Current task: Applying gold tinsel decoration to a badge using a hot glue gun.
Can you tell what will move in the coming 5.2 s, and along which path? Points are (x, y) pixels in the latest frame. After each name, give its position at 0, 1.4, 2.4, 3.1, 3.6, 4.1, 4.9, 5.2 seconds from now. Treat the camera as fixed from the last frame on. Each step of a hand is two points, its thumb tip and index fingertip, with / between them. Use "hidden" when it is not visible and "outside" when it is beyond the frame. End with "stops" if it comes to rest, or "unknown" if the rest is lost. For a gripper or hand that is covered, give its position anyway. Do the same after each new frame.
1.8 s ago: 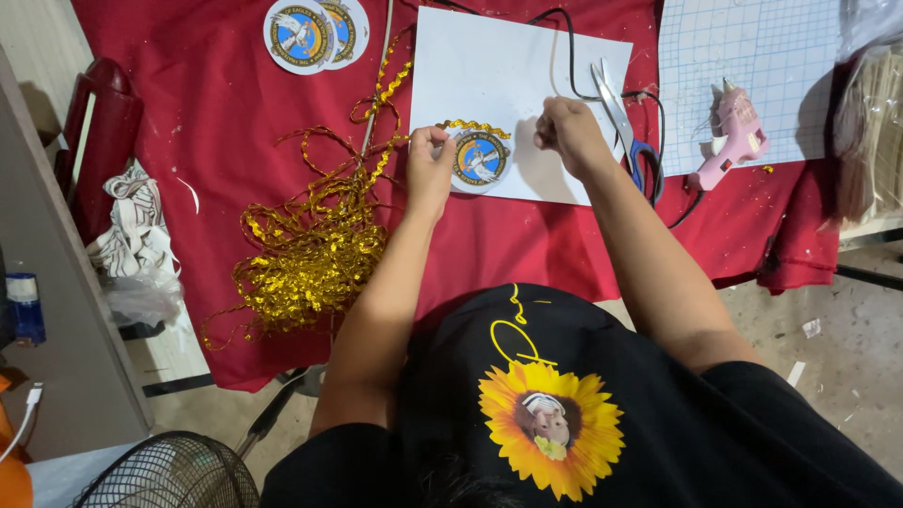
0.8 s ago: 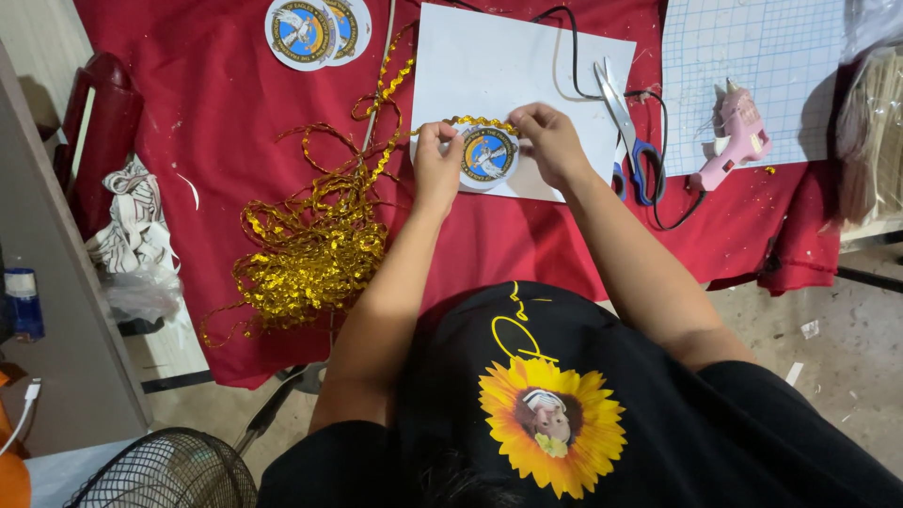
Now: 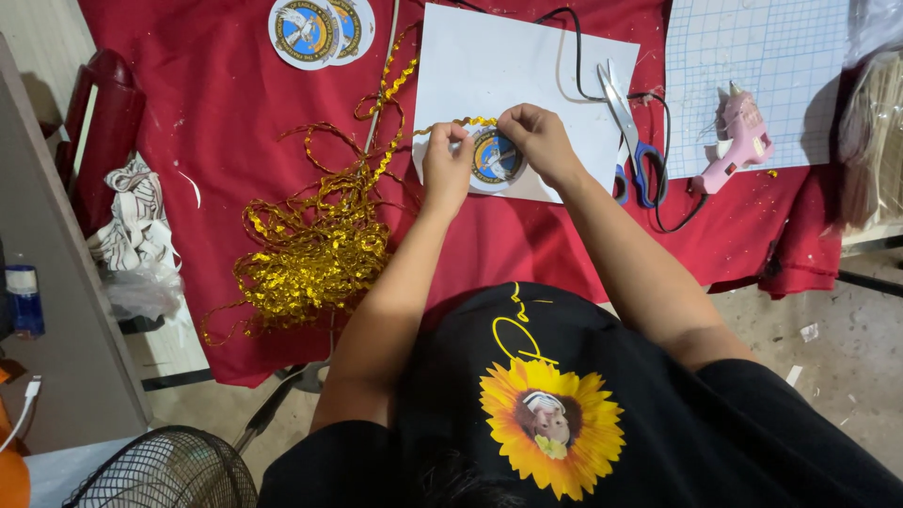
round badge with blue dove emblem: (494, 157) (494, 126) (492, 117) (488, 124) (486, 122) stops
gold tinsel strand: (473, 121) (473, 100) (461, 128) (462, 138) (467, 141) (469, 160) (455, 140) (455, 139)
left hand: (471, 138)/(461, 134) (469, 124)/(456, 120) (459, 185)/(460, 184) (454, 131)/(452, 131) (460, 135)/(468, 130) (467, 193)/(448, 159) (440, 146)/(446, 126) (436, 152)/(436, 108)
right hand: (500, 123)/(498, 126) (549, 120)/(543, 122) (515, 112)/(519, 88) (506, 156)/(508, 137) (475, 164)/(479, 152) (484, 167)/(478, 148) stops

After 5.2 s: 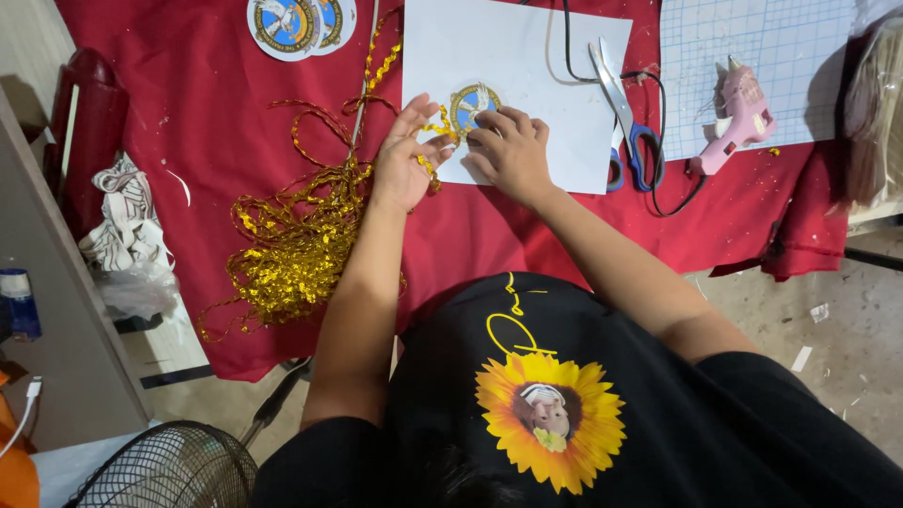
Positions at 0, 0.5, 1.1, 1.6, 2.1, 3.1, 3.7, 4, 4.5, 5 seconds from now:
gold tinsel strand: (446, 131) (448, 142) (458, 131) (452, 117) (457, 122) (453, 120) (464, 134) stops
pink hot glue gun: (744, 111) (744, 111) (744, 111) (744, 111) (751, 108) (747, 100) (529, 136) stops
left hand: (427, 145)/(425, 100) (473, 152)/(451, 134) (455, 131)/(456, 122) (458, 137)/(461, 123) stops
right hand: (471, 160)/(471, 135) (467, 150)/(469, 125) (498, 148)/(488, 131) (762, 134)/(769, 147) (720, 129)/(756, 130) (730, 128)/(720, 116) (529, 151)/(530, 154) stops

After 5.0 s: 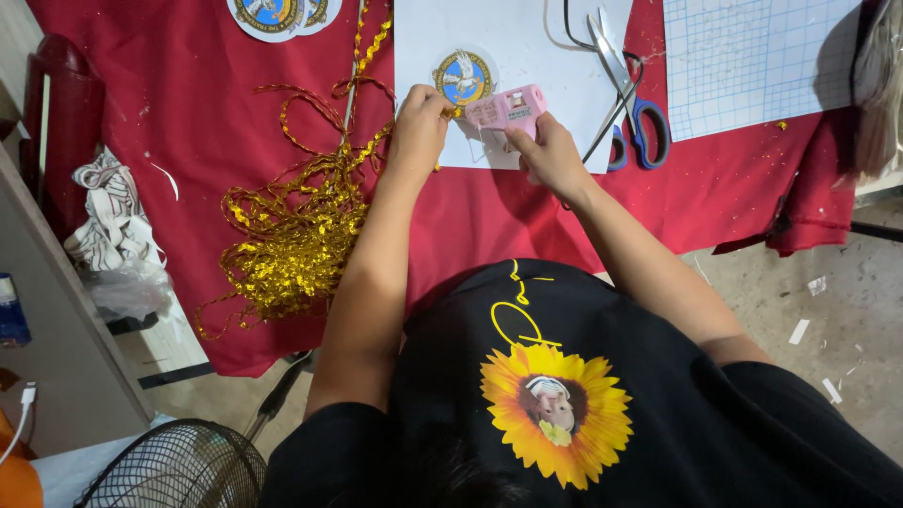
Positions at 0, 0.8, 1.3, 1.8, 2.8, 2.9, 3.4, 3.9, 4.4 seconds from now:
pink hot glue gun: (511, 113) (516, 113) (522, 113) (526, 113) (535, 110) (537, 110) (542, 109) (547, 106) (550, 103)
right hand: (512, 128)/(519, 136) (516, 129)/(524, 137) (523, 129)/(530, 137) (527, 129)/(534, 138) (536, 126)/(541, 133) (536, 126)/(543, 133) (540, 125)/(546, 130) (545, 122)/(549, 128) (548, 120)/(552, 126)

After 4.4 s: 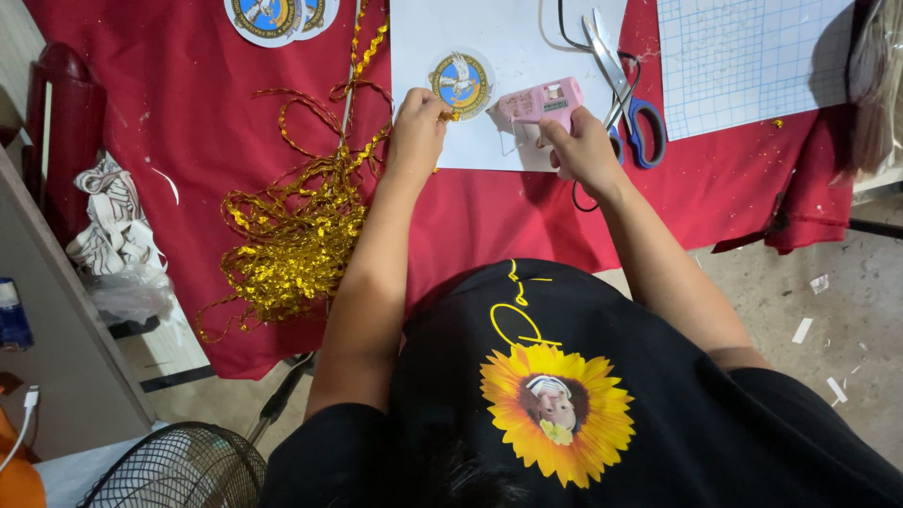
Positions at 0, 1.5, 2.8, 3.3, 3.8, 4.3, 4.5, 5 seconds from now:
gold tinsel strand: (449, 116) (447, 117) (448, 118) (447, 120) (448, 116) (450, 121) (452, 139) (464, 130)
pink hot glue gun: (546, 104) (549, 92) (553, 84) (615, 57) (748, 78) stops
left hand: (439, 122)/(445, 111) (439, 122)/(445, 111) (438, 123)/(444, 112) (439, 125)/(443, 112) (448, 125)/(442, 104) (443, 135)/(445, 110) (445, 149)/(448, 122) (463, 160)/(452, 162)
right hand: (544, 121)/(549, 127) (547, 110)/(554, 117) (549, 102)/(556, 109) (607, 78)/(600, 86) (757, 95)/(735, 125) (470, 116)/(459, 105) (466, 131)/(462, 137) (491, 138)/(491, 142)

